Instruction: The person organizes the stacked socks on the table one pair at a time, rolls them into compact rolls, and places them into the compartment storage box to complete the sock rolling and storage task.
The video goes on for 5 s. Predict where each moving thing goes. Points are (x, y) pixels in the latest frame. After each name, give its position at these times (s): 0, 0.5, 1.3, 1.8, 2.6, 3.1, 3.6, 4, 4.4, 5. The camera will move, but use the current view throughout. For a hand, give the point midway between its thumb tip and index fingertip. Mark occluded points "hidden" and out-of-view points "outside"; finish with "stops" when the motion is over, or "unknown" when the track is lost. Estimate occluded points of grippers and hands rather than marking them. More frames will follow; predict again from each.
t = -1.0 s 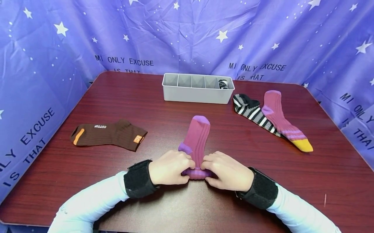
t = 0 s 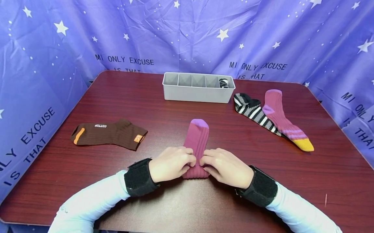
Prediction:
pink and purple pair of socks: (196, 150) (196, 150) (196, 154) (195, 151) (198, 153) (196, 153) (195, 160) stops
left hand: (194, 168) (193, 176) (191, 174) (192, 167) (194, 168) (195, 168) (197, 169) (198, 175) (197, 171) (195, 168)

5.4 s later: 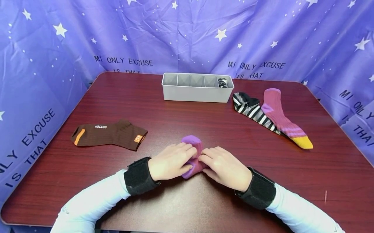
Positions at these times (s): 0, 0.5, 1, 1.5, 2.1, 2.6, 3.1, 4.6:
pink and purple pair of socks: (195, 160) (198, 160) (200, 169) (196, 168) (199, 166) (202, 171) (194, 168) (185, 162)
left hand: (196, 164) (200, 167) (196, 172) (192, 171) (201, 169) (201, 171) (199, 165) (193, 158)
right hand: (207, 166) (211, 163) (210, 165) (208, 173) (210, 166) (210, 167) (205, 170) (200, 157)

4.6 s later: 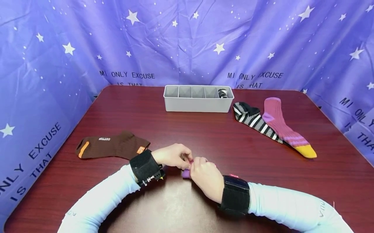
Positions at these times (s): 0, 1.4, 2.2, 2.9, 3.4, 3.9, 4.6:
pink and purple pair of socks: (187, 172) (213, 87) (207, 89) (206, 93) (206, 93) (207, 91) (210, 94)
left hand: (195, 167) (171, 93) (170, 92) (170, 92) (170, 92) (168, 92) (118, 138)
right hand: (202, 166) (221, 86) (215, 91) (214, 93) (214, 94) (213, 92) (157, 143)

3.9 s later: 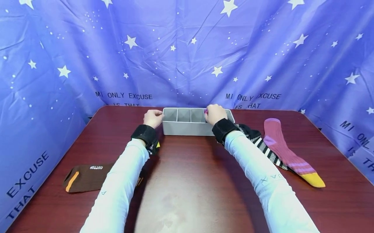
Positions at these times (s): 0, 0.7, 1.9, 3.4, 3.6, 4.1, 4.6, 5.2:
brown pair of socks: (93, 177) (113, 176) (185, 173) (204, 177) (203, 176) (201, 178) (202, 175) (200, 181)
left hand: (166, 113) (111, 164) (184, 159) (199, 180) (194, 197) (191, 207) (199, 209) (198, 203)
right hand: (212, 113) (154, 170) (193, 208) (214, 199) (214, 205) (219, 214) (223, 212) (219, 208)

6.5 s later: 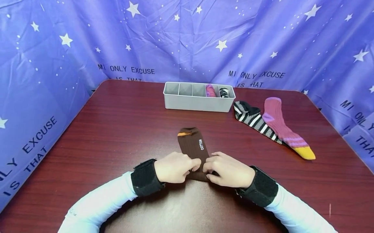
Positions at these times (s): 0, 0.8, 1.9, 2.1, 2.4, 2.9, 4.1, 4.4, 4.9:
left hand: (194, 173) (195, 171) (195, 168) (196, 166) (195, 171) (201, 176) (196, 166) (196, 169) (194, 164)
right hand: (212, 177) (213, 174) (208, 170) (207, 168) (211, 171) (213, 172) (208, 170) (209, 173) (211, 173)

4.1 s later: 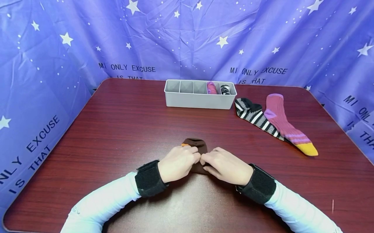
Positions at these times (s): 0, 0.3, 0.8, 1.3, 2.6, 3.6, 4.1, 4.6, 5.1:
brown pair of socks: (198, 154) (200, 155) (200, 156) (198, 160) (198, 167) (200, 162) (197, 158) (195, 154) (186, 152)
left hand: (198, 163) (197, 167) (196, 162) (197, 161) (194, 163) (198, 151) (200, 143) (192, 152) (190, 148)
right hand: (210, 168) (211, 171) (212, 170) (212, 168) (209, 170) (208, 157) (207, 164) (202, 160) (203, 133)

